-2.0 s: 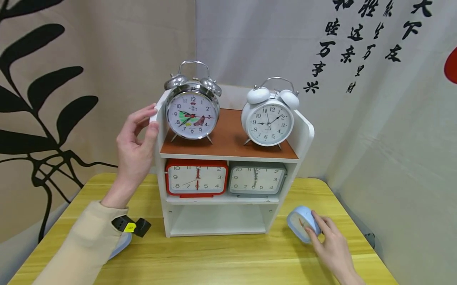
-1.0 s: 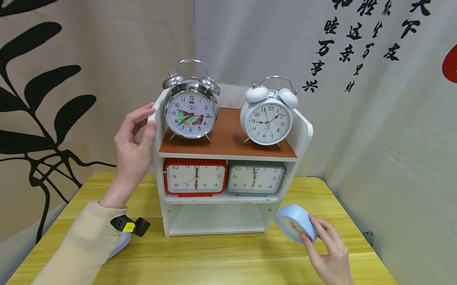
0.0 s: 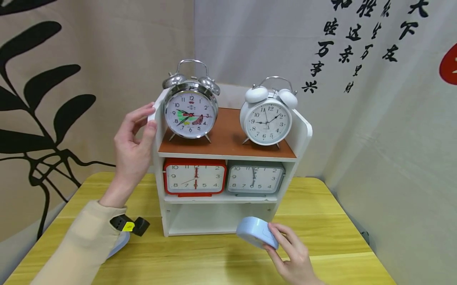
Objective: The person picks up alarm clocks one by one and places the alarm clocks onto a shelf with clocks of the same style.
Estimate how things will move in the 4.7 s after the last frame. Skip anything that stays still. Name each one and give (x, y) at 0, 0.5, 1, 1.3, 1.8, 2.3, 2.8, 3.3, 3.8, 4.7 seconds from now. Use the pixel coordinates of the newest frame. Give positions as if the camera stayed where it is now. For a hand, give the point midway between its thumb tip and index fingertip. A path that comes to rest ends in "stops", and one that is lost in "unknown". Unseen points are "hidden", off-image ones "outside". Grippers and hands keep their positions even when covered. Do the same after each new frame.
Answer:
small light blue alarm clock: (258, 233) (237, 236) (218, 235) (210, 232) (201, 228) (193, 220) (190, 218) stops
left hand: (150, 117) (150, 117) (150, 117) (151, 117) (150, 117) (150, 117) (150, 117) (151, 118) (150, 118) (139, 116)
right hand: (262, 237) (240, 238) (222, 234) (212, 230) (199, 226) (190, 218) (187, 212) (188, 210) (188, 211) (188, 225)

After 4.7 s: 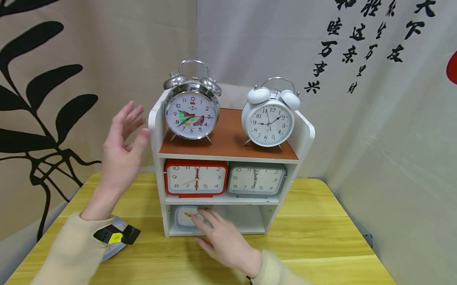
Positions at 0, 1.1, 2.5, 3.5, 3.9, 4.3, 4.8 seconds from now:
small light blue alarm clock: (112, 241) (112, 241) (109, 238) (115, 239) (128, 241) (150, 242) (173, 243)
left hand: (139, 116) (101, 168) (102, 224) (109, 230) (125, 232) (146, 237) (170, 239)
right hand: (189, 226) (292, 186) (276, 186) stops

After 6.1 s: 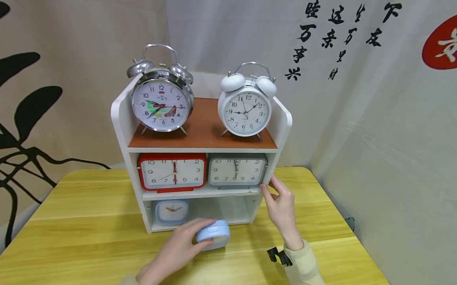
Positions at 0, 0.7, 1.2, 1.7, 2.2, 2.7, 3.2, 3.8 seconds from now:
small light blue alarm clock: (213, 235) (225, 218) (228, 212) (228, 210) stops
left hand: (211, 231) (223, 213) (225, 205) (225, 202) stops

